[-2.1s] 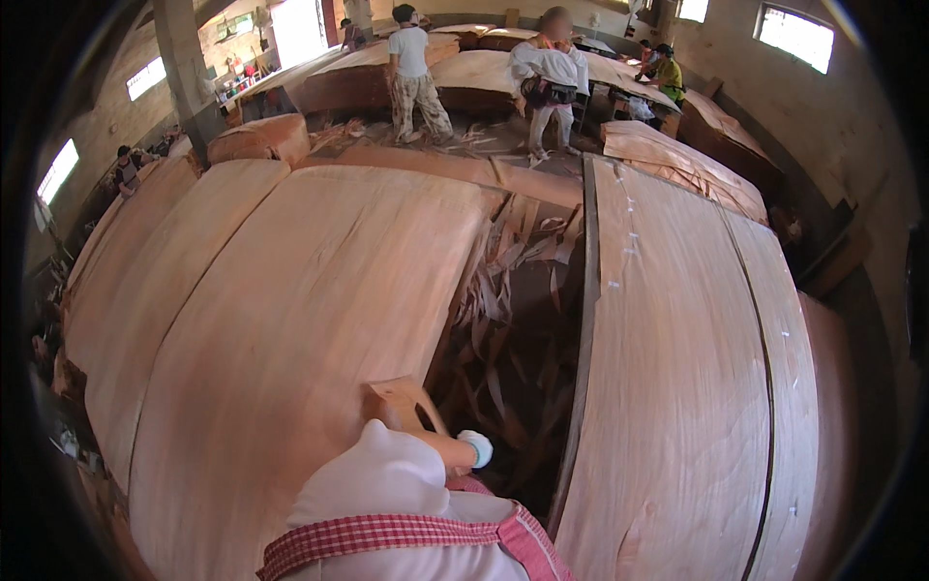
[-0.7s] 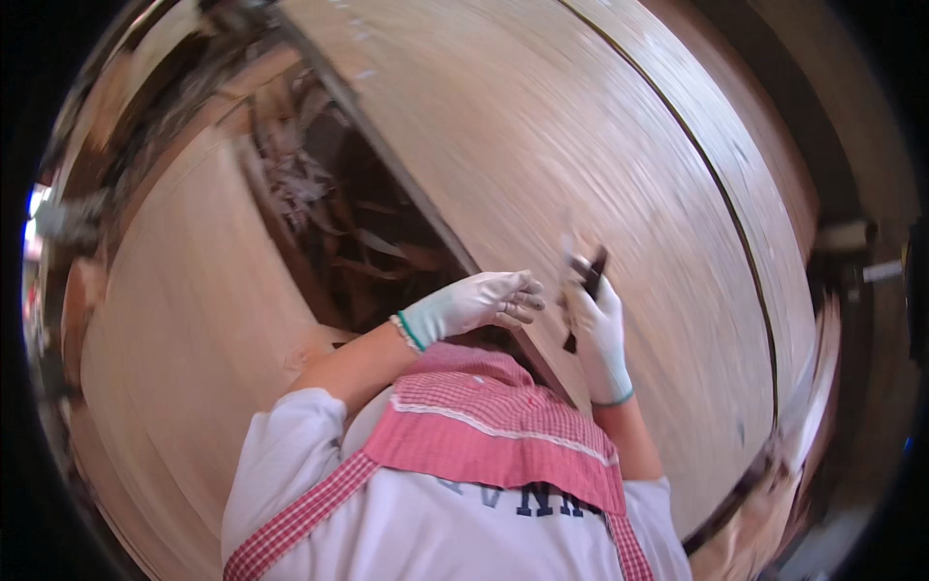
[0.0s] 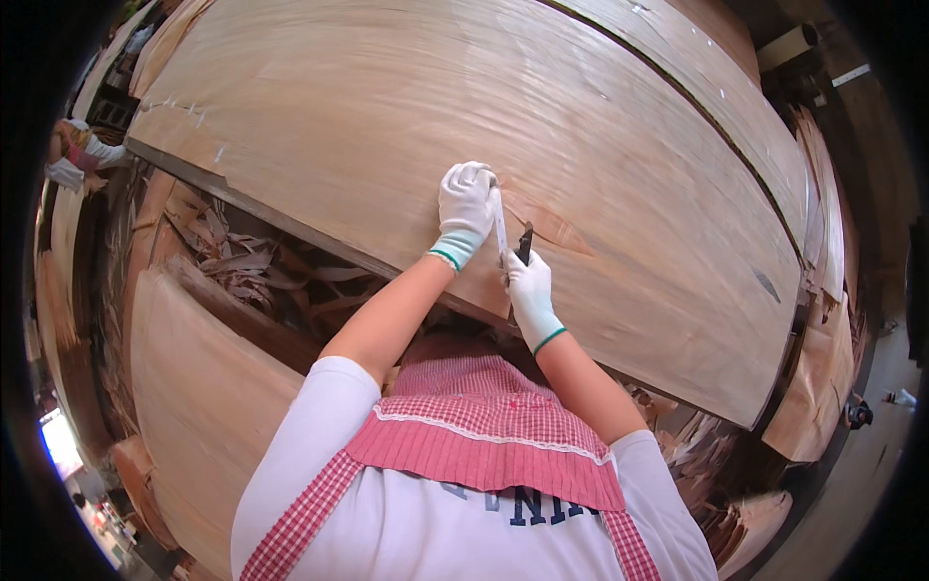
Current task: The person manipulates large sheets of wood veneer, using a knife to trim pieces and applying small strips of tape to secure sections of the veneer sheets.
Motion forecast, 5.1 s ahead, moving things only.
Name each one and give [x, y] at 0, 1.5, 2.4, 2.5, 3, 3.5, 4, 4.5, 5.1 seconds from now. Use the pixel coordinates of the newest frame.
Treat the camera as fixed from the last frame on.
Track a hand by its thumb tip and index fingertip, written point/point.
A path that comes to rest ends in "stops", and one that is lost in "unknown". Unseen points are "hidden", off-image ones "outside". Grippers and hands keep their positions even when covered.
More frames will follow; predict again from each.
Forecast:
black utility knife: [524, 247] hidden hidden hidden [360, 144] [170, 376] [149, 339] [171, 282] hidden
white tape strip: [499, 222] hidden hidden hidden hidden [195, 389] [196, 383] [195, 308] hidden
left hand: [493, 187]/[491, 180] [568, 228]/[585, 209] unknown
right hand: [508, 254]/[504, 262] [611, 323]/[624, 301] [441, 306]/[437, 297] [435, 298]/[433, 293] [336, 138]/[356, 153] [153, 369]/[163, 369] [152, 348]/[170, 353] [176, 297]/[183, 292] [185, 261]/[195, 269]

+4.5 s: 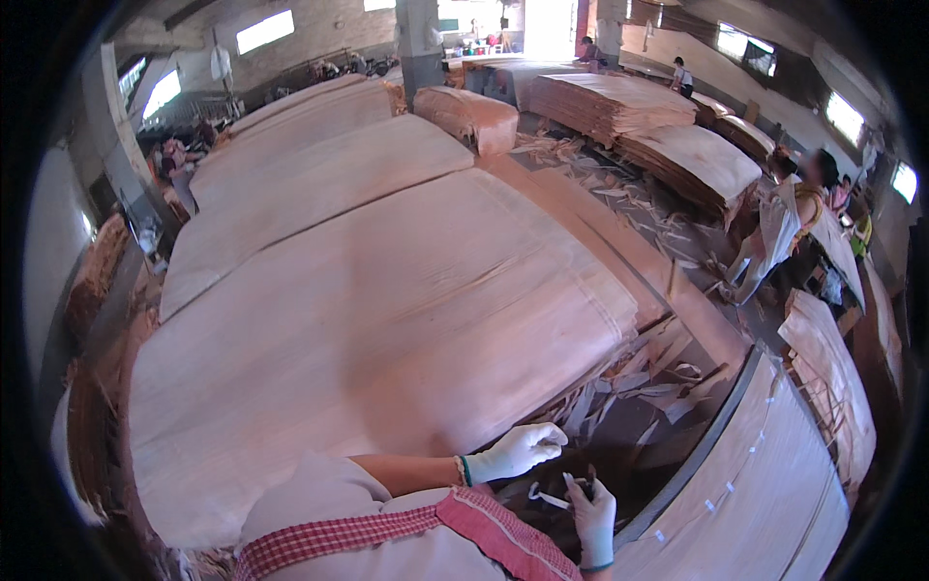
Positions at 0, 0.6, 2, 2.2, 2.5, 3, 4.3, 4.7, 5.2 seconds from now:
black utility knife: [591, 481] hidden [625, 430] [638, 421] [658, 407] [640, 409] [591, 396] [591, 409] [591, 424]
left hand: [556, 450]/[563, 440] [573, 366]/[577, 365] unknown
right hand: [574, 481]/[573, 488] [598, 491]/[586, 490] [625, 445]/[619, 418] [634, 434]/[631, 414] [648, 409]/[648, 420] [630, 408]/[634, 421] [582, 394]/[592, 404] [581, 414]/[593, 422] [579, 421]/[590, 433]

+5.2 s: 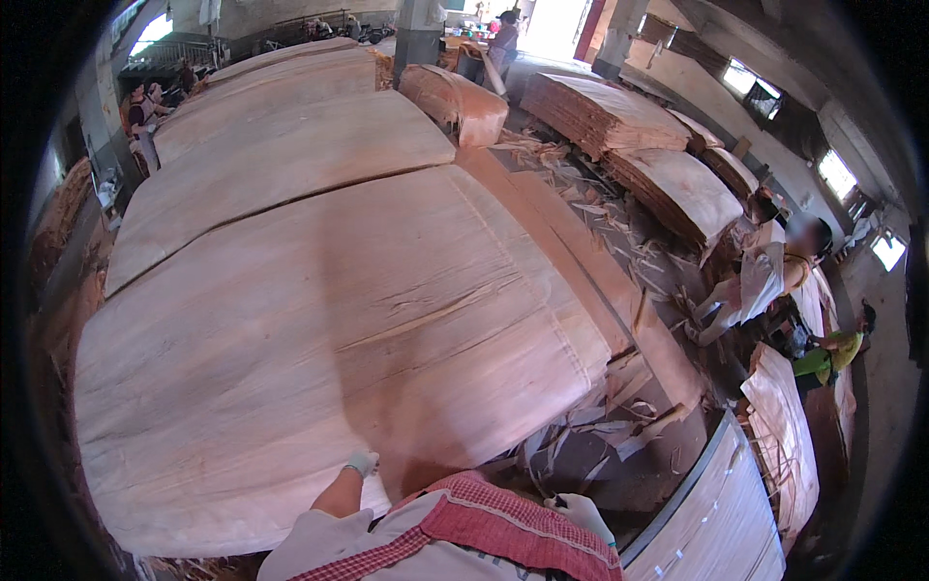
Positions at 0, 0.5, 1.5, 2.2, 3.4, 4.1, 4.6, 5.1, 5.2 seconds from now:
black utility knife: [557, 503] [561, 504] hidden hidden [472, 513] [466, 533] [461, 535] [518, 573] outside
left hand: [375, 454]/[378, 459] [384, 459]/[386, 463] [408, 431]/[408, 432] [305, 472]/[305, 472] [290, 459]/[285, 458] [302, 457]/[296, 453] [319, 470]/[307, 461] [328, 479]/[308, 455] [322, 477]/[306, 456]
right hand: [546, 501]/[555, 508] [547, 502]/[556, 509] [552, 510]/[555, 507] [483, 471]/[494, 470] [459, 516]/[476, 523] [456, 537]/[466, 540] [445, 536]/[462, 540] [504, 574]/[514, 578] outside

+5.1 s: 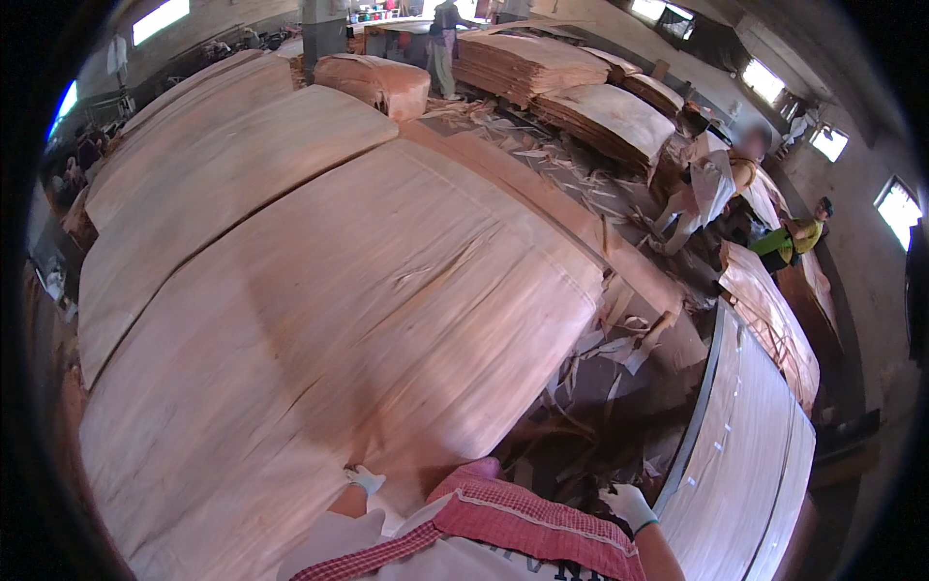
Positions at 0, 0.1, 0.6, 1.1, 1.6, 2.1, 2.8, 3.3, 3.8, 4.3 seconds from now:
black utility knife: [610, 489] [613, 502] [598, 499] [602, 559] outside outside outside outside outside outside
large taped veneer sheet: [733, 458] [733, 458] [733, 458] [733, 458] [733, 458] outside outside outside outside [777, 556]
left hand: [386, 478]/[356, 462] [381, 478]/[354, 464] [416, 429]/[408, 418] [568, 457]/[570, 457] [666, 471]/[662, 476] [695, 468]/[690, 469] [665, 508]/[655, 505] [687, 546]/[685, 545] [702, 567]/[697, 563] [708, 456]/[702, 457]
right hand: [599, 494]/[606, 496] [602, 503]/[606, 506] [588, 500]/[590, 505] [595, 559]/[590, 565] outside outside outside outside outside outside

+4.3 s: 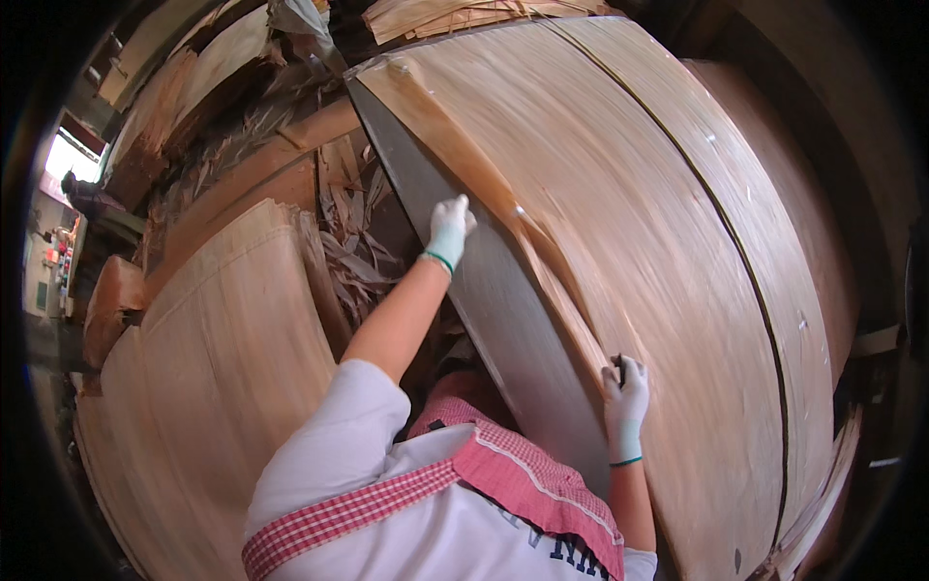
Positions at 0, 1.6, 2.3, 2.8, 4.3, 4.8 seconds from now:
black utility knife: [620, 370] hidden hidden [566, 550] outside outside
large taped veneer sheet: [646, 269] [577, 139] [580, 173] [628, 392] [694, 553] [708, 570]
left hand: [464, 198]/[463, 205] [570, 244]/[562, 254] [570, 295]/[563, 301] [460, 338]/[468, 337] outside outside
right hand: [610, 372]/[617, 364] [569, 301]/[579, 301] [583, 351]/[582, 343] [591, 551]/[588, 551] outside outside

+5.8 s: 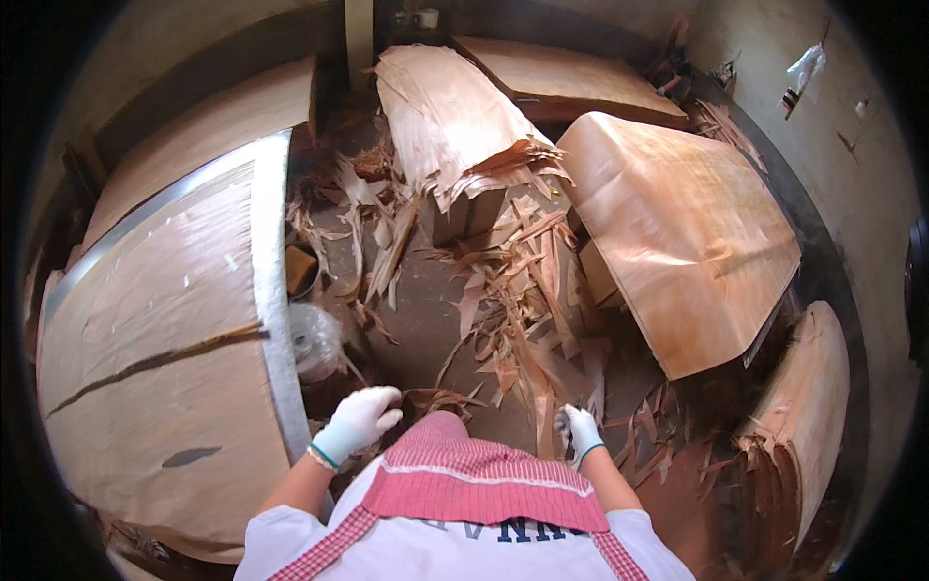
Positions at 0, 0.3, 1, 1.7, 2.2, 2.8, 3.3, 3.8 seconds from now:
black utility knife: [566, 427] [585, 278] [499, 83] [550, 158] [501, 135] [475, 148] [488, 135] [498, 148]
long narrow veneer strip: [431, 128] [431, 128] [431, 128] [438, 139] [437, 144] [431, 130] [417, 153] [331, 99]
left hand: [399, 414]/[398, 396] [443, 275]/[442, 262] [459, 156]/[453, 161] [443, 164]/[439, 169] [427, 165]/[422, 164] [419, 146]/[418, 156] [389, 154]/[386, 158] [292, 93]/[289, 88]
right hand: [566, 402]/[561, 407] [574, 279]/[576, 277] [509, 87]/[508, 82] [554, 157]/[546, 154] [501, 138]/[500, 131] [476, 152]/[470, 146] [485, 139]/[482, 133] [499, 149]/[497, 146]

